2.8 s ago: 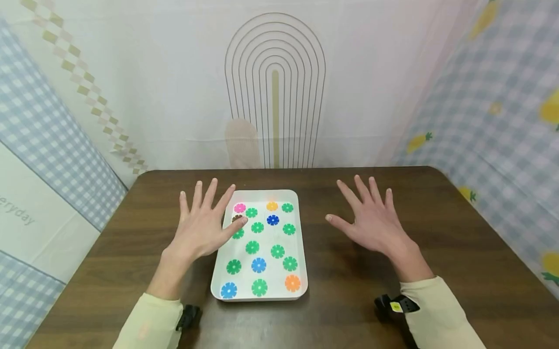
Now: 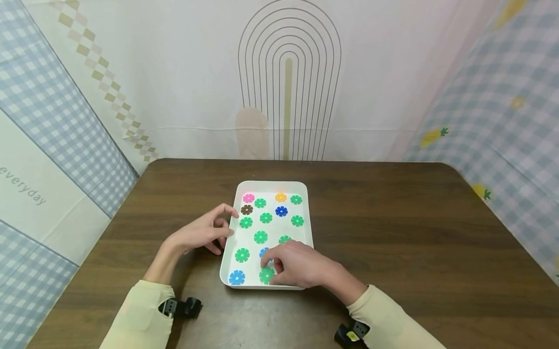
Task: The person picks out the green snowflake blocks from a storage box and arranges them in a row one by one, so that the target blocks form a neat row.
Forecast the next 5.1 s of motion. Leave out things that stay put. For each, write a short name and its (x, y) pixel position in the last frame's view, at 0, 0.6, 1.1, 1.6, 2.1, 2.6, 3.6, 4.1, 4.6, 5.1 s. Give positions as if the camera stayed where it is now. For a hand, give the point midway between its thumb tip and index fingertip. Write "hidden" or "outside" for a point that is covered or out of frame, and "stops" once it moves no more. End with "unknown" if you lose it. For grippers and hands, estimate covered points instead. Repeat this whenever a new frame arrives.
green snowflake block: (266, 276) (267, 274) (265, 274) (265, 272) (266, 255) (296, 224) (322, 222) (321, 226) stops
right hand: (268, 276) (268, 276) (267, 273) (267, 271) (268, 254) (299, 223) (324, 222) stops

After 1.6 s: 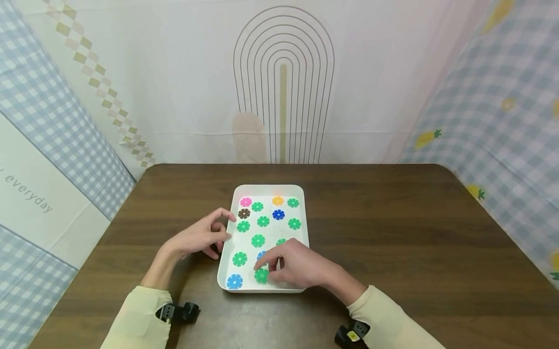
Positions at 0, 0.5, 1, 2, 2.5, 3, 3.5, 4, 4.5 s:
green snowflake block: (262, 275) (263, 259) (293, 227) (319, 225) (317, 229) stops
right hand: (265, 274) (265, 257) (295, 226) (321, 224) (320, 226) (321, 227) (320, 227) (320, 225) (308, 229)

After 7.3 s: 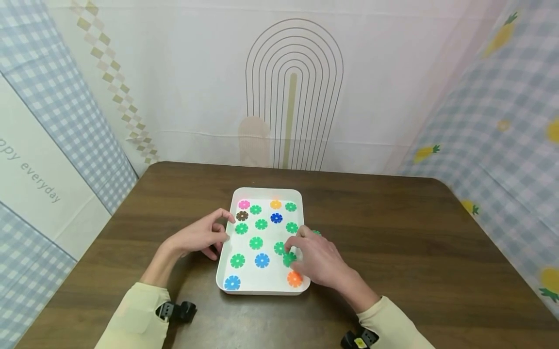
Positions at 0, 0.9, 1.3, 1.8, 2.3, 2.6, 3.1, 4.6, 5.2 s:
green snowflake block: (289, 259) (287, 259) (289, 250) (310, 226) (325, 224) (330, 227) (331, 231) (331, 236) (331, 238)
right hand: (290, 260) (288, 260) (292, 250) (313, 226) (327, 223) (332, 226) (335, 230) (335, 236) (336, 228)

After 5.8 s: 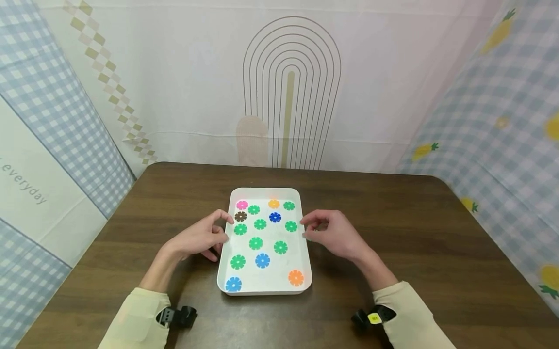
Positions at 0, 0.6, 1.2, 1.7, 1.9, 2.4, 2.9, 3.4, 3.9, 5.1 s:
green snowflake block: (280, 247) (280, 247) (280, 247) (279, 248) (280, 249) (283, 248) (283, 247) (283, 245) (285, 242) (304, 231)
right hand: (305, 229) (289, 244) (284, 247) (283, 248) (284, 248) (286, 247) (286, 247) (286, 246) (288, 241) (308, 230)

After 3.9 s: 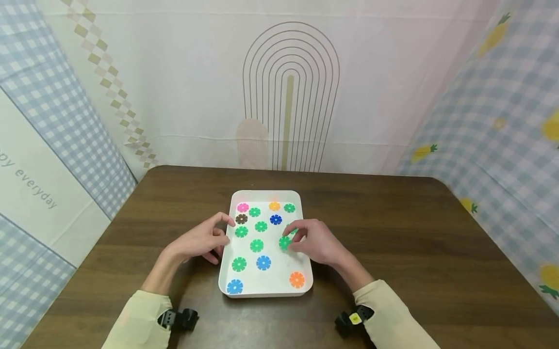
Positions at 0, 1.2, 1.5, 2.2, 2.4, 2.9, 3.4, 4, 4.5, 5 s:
green snowflake block: (286, 243) (304, 232) (311, 233) (335, 233) (339, 233) (345, 233) (345, 236) stops
right hand: (288, 243) (309, 231) (315, 231) (340, 230) (344, 231) (349, 232) stops

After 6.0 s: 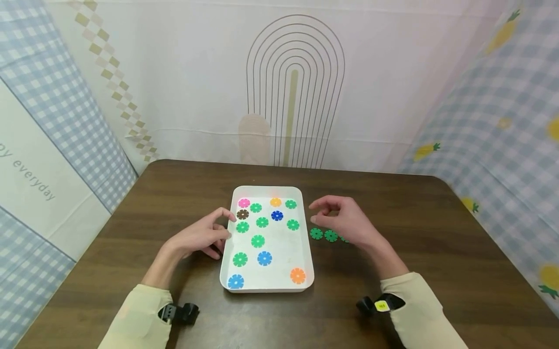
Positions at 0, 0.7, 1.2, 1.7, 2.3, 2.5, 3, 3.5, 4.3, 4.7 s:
green snowflake block: (240, 259) (240, 259) (240, 259) (240, 259) (240, 259) (240, 259) (239, 261) (238, 258) (244, 250) (250, 247)
right hand: (313, 215) (269, 236) (254, 247) (246, 253) (243, 257) (243, 258) (243, 260) (243, 257) (246, 250) (253, 246)

